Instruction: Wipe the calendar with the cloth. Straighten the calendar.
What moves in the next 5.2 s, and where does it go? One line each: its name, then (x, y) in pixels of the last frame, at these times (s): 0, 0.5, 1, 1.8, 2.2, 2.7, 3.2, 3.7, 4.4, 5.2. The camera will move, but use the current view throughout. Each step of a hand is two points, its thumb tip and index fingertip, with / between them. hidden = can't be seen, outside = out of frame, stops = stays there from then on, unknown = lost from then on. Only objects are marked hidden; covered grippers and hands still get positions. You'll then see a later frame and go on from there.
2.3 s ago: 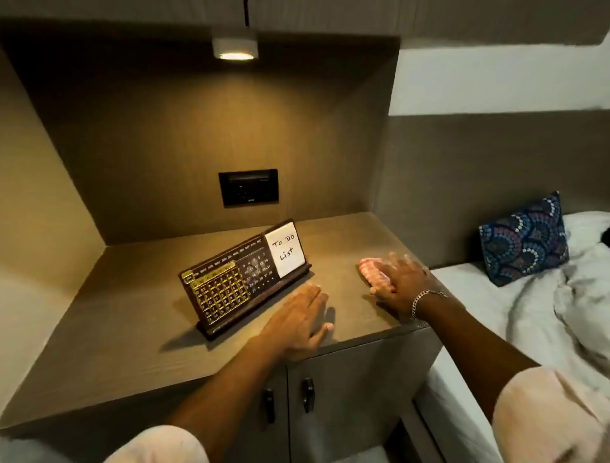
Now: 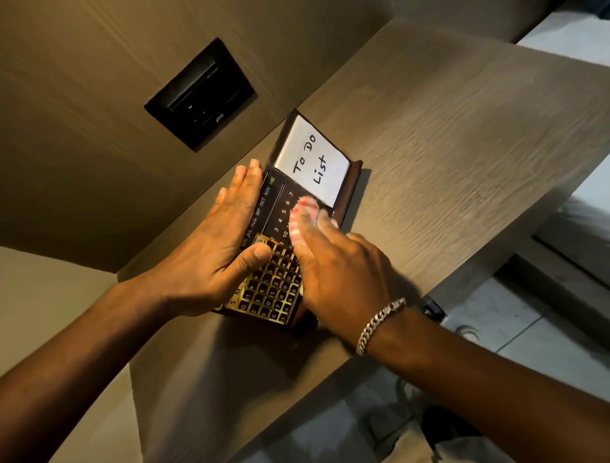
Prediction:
pink and white checked cloth: (306, 215) (286, 222) (277, 197) (343, 237) (365, 215) (357, 235) (311, 231) (320, 217) (506, 104) (557, 96)
wooden desk calendar with to-do list panel: hidden (287, 225) (287, 230) (294, 233) (299, 236) (300, 238) (297, 250) (302, 247) (335, 245) (318, 237)
right hand: (298, 254)/(297, 209) (294, 266)/(281, 230) (283, 219)/(272, 190) (331, 223)/(339, 222) (351, 202)/(352, 199) (342, 219)/(345, 212) (314, 221)/(303, 187) (322, 208)/(312, 179) (500, 153)/(471, 103) (362, 148)/(357, 175)

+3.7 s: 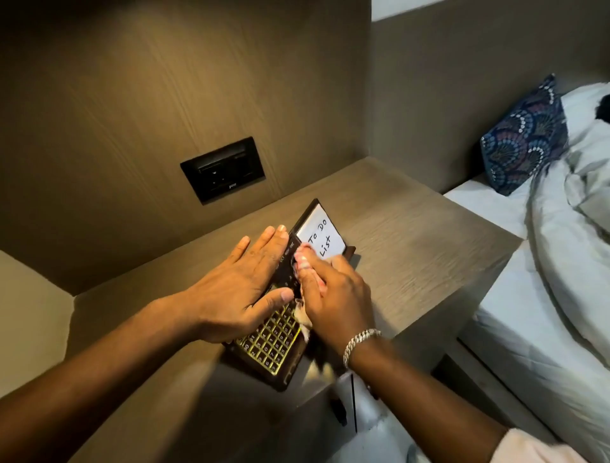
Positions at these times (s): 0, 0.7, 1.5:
pink and white checked cloth: (308, 270) (431, 229) (458, 231)
wooden desk calendar with to-do list panel: (289, 291) (313, 293) (301, 287)
left hand: (291, 293)/(287, 231) (320, 265)/(282, 214) (262, 360)/(256, 345)
right hand: (307, 267)/(303, 246) (428, 259)/(412, 223) (341, 233)/(332, 252)

